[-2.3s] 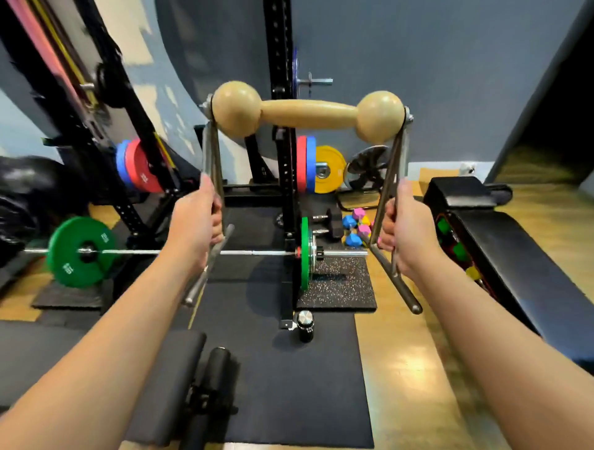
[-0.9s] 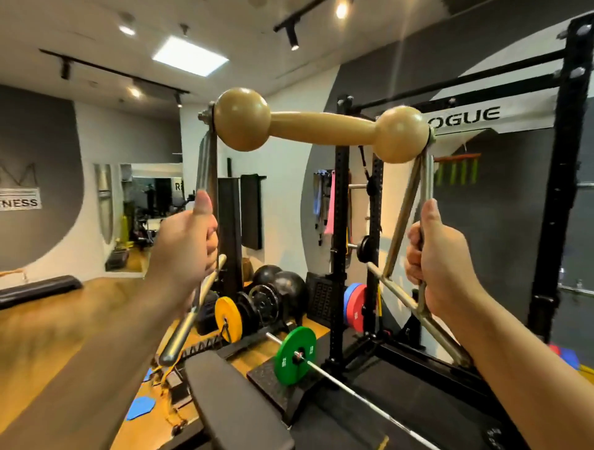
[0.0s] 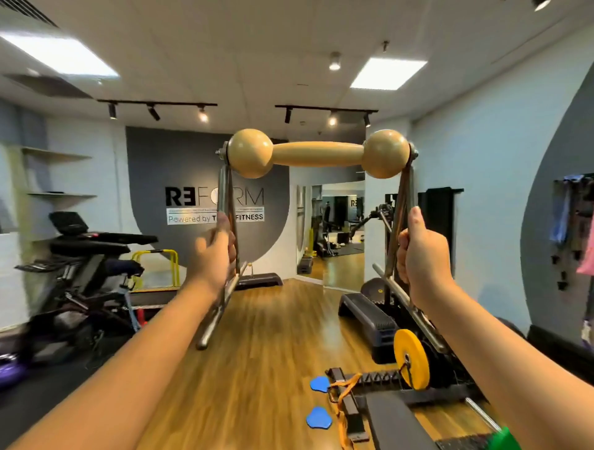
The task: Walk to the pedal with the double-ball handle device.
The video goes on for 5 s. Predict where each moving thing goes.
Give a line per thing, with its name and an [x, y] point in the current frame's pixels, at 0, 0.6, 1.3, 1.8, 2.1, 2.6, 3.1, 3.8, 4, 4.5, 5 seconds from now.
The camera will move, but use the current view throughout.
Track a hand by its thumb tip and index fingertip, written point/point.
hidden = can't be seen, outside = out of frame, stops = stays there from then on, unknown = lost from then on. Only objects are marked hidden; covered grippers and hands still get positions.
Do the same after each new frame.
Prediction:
wooden double-ball handle on metal stand: [317, 154] [267, 188] [249, 198] [254, 196] [249, 199] [247, 201] [252, 200] [250, 202] [252, 203] [256, 202] [257, 205]
left hand: [222, 212]/[229, 242] [216, 221]/[218, 241] [220, 217]/[221, 229] [231, 211]/[232, 219] [229, 212]/[230, 220] [230, 212]/[231, 219] [237, 211]/[239, 216] [238, 210]/[239, 215] [240, 210]/[241, 215] [246, 210]/[247, 214] [247, 211]/[248, 214]
right hand: [415, 208]/[402, 243] [320, 217]/[314, 236] [282, 214]/[280, 226] [279, 209]/[276, 217] [271, 210]/[269, 218] [263, 210]/[263, 218] [268, 208]/[267, 214] stops

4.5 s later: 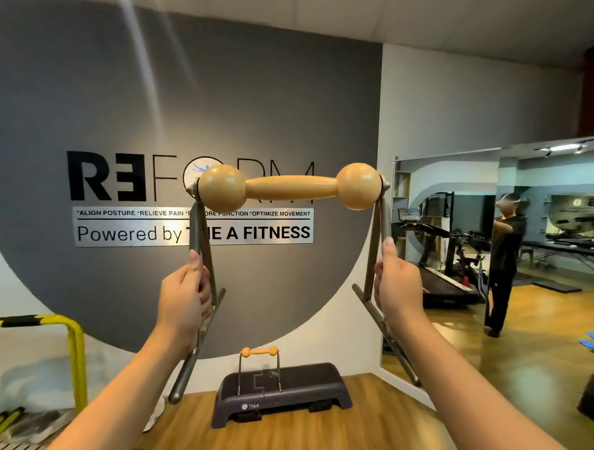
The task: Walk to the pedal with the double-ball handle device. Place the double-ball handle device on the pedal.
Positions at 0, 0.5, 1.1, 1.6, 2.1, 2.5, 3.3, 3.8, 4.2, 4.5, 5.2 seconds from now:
wooden double-ball handle on metal stand: [291, 187] [301, 204] [310, 212] [310, 221] [311, 237] [314, 256] [314, 308] [313, 338] [313, 348] [309, 350] [310, 353]
left hand: [199, 252]/[210, 284] [251, 235]/[253, 253] [277, 234]/[280, 246] [285, 237]/[287, 248] [287, 247]/[289, 257] [295, 263]/[295, 272] [296, 316]/[297, 320] [294, 348]/[296, 350] [294, 358]/[297, 359] [293, 360]/[295, 362] [294, 361]/[296, 365]
right hand: [387, 239]/[378, 276] [349, 234]/[345, 252] [342, 231]/[340, 245] [331, 237]/[335, 246] [329, 252]/[331, 258] [334, 269]/[332, 272] [330, 316]/[328, 319] [328, 346]/[325, 346] [327, 357]/[327, 358] [326, 360]/[326, 361] [327, 365]/[328, 367]

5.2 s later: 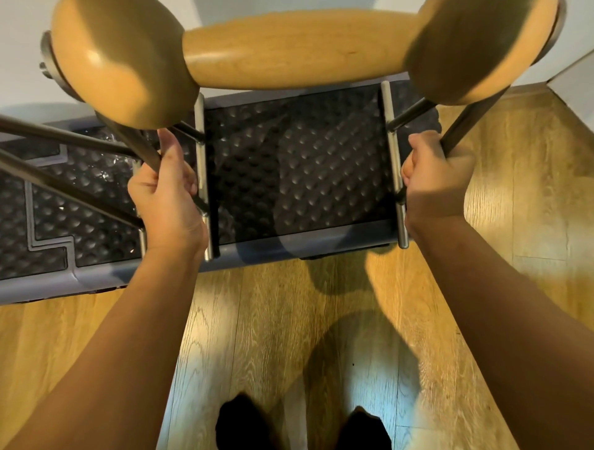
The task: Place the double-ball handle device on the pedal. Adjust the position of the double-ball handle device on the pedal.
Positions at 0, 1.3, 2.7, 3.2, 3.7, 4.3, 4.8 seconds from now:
wooden double-ball handle on metal stand: [299, 49] outside [314, 65] [319, 62] [276, 46] [242, 15] [230, 10]
wooden double-ball handle on metal stand: [46, 167] [46, 167] outside outside outside outside outside
left hand: [171, 134]/[185, 176] outside outside outside outside outside outside
right hand: [412, 137]/[418, 168] [329, 94]/[306, 51] [222, 145]/[221, 58] [255, 133]/[270, 108] [246, 112]/[235, 98] [217, 92]/[199, 62] [208, 86]/[187, 55]

